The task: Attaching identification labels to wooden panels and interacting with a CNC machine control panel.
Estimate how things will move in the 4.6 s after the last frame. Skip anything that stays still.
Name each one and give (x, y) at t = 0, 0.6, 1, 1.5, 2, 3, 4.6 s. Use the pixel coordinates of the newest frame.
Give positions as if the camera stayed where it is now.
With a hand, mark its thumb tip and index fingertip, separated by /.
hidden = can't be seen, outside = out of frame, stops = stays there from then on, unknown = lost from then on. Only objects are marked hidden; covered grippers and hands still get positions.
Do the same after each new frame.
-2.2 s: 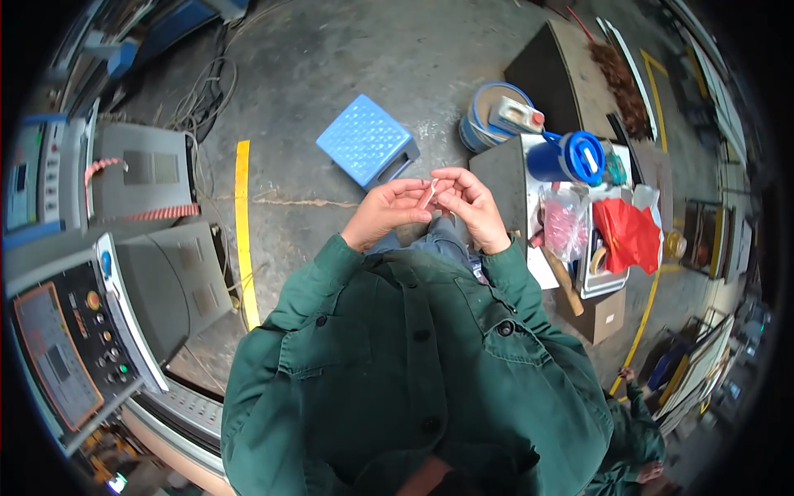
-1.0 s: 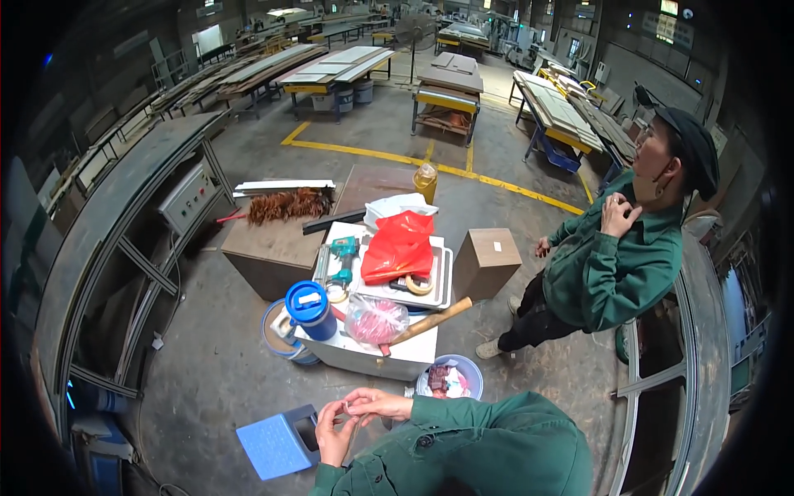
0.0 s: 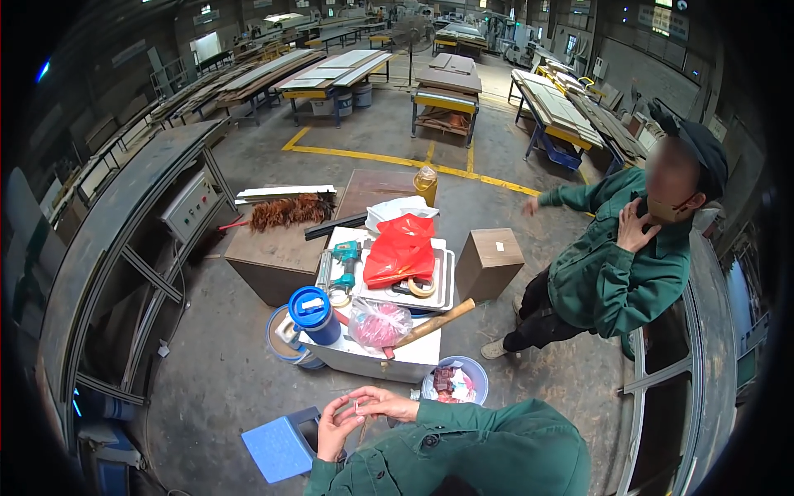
strip of pink and white labels: (354, 405) (358, 401) (360, 401) (356, 407) (358, 409) (363, 405) outside
left hand: (361, 420)/(346, 398) (364, 416)/(350, 396) (363, 414)/(349, 394) (359, 414)/(345, 400) (360, 414)/(352, 414) (364, 413)/(353, 400) outside
right hand: (360, 410)/(350, 397) (367, 407)/(357, 390) (369, 406)/(360, 394) (368, 408)/(372, 400) (369, 410)/(370, 405) (370, 402)/(369, 402) outside

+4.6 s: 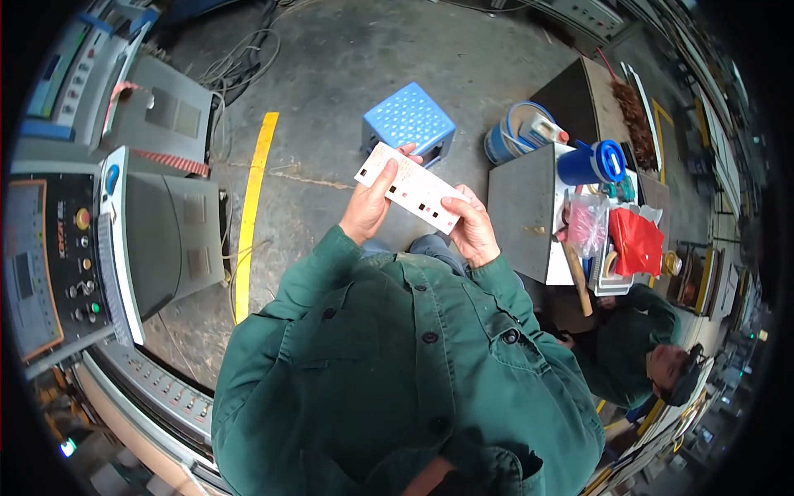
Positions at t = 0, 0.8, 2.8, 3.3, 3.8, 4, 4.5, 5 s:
strip of pink and white labels: (413, 188) (333, 193) (301, 203) (313, 187) (317, 187) (320, 188) (340, 201) (290, 187)
left hand: (391, 158)/(409, 148) (286, 175)/(308, 157) (297, 197)/(307, 177) (309, 183)/(323, 176) (260, 181)/(270, 168) (264, 180)/(273, 167) (343, 219)/(346, 213) (260, 181)/(254, 176)
right hand: (447, 199)/(455, 200) (385, 193)/(390, 188) (362, 196)/(360, 178) (331, 212)/(329, 193) (379, 193)/(381, 190) (383, 198)/(385, 194) (356, 181)/(358, 177) (363, 222)/(350, 217)

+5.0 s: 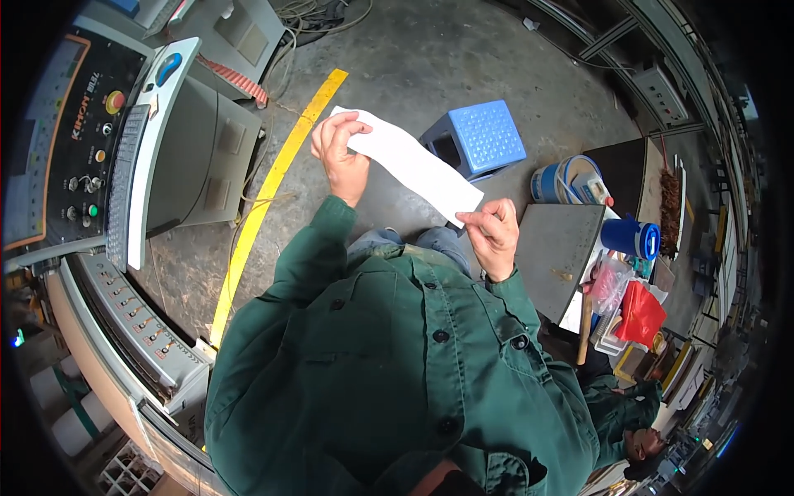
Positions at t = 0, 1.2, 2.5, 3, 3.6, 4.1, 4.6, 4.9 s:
strip of pink and white labels: (409, 161) (437, 198) (385, 113) (258, 182) (251, 171) (254, 154) (242, 158) (254, 152)
left hand: (371, 139)/(371, 131) (429, 176)/(431, 181) (381, 138)/(382, 122) (244, 187)/(245, 181) (244, 178)/(241, 174) (250, 159)/(246, 158) (254, 158)/(250, 156) (256, 157)/(252, 155)
right hand: (470, 225)/(464, 217) (452, 194)/(450, 199) (433, 85)/(433, 90) (213, 60)/(210, 52) (178, 72)/(165, 67) (180, 74)/(169, 75) stops

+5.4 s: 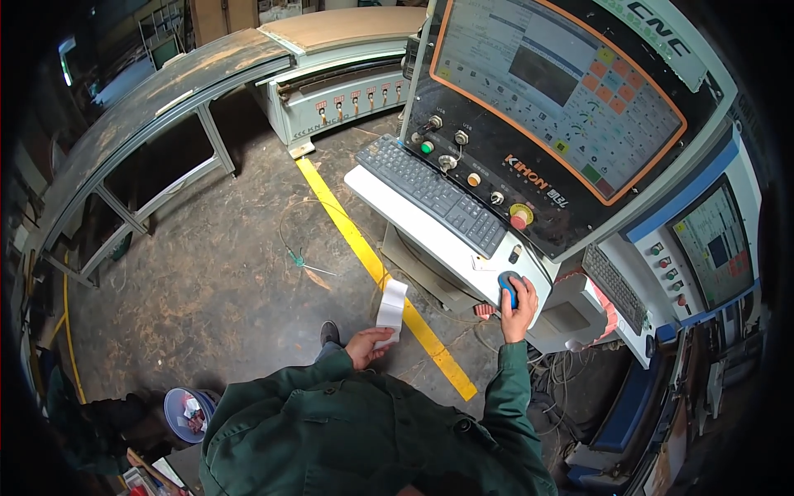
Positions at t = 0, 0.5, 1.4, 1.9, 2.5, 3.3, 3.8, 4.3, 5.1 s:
strip of pink and white labels: (391, 312) (390, 336) (388, 332) (385, 327) (387, 313) (387, 323) (385, 332) (383, 326) (383, 326)

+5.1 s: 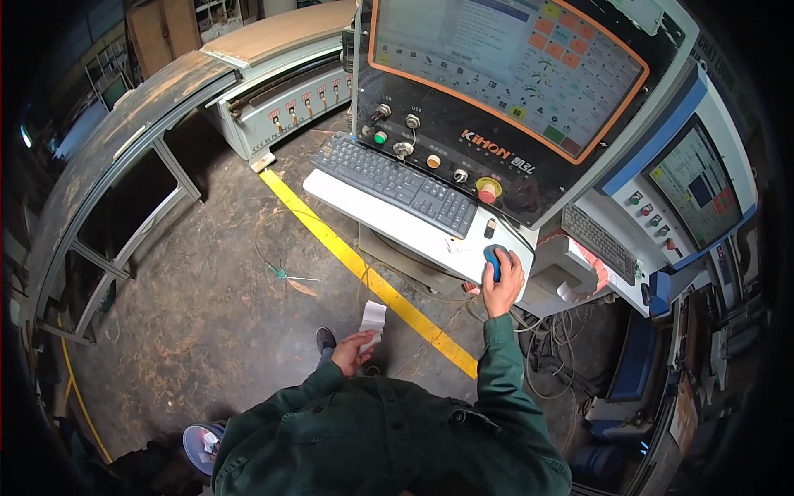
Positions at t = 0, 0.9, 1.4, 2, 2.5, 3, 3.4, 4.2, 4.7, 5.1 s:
strip of pink and white labels: (372, 325) (376, 333) (373, 322) (371, 315) (369, 309) (372, 320) (375, 330) (371, 320) (369, 314) (361, 315)

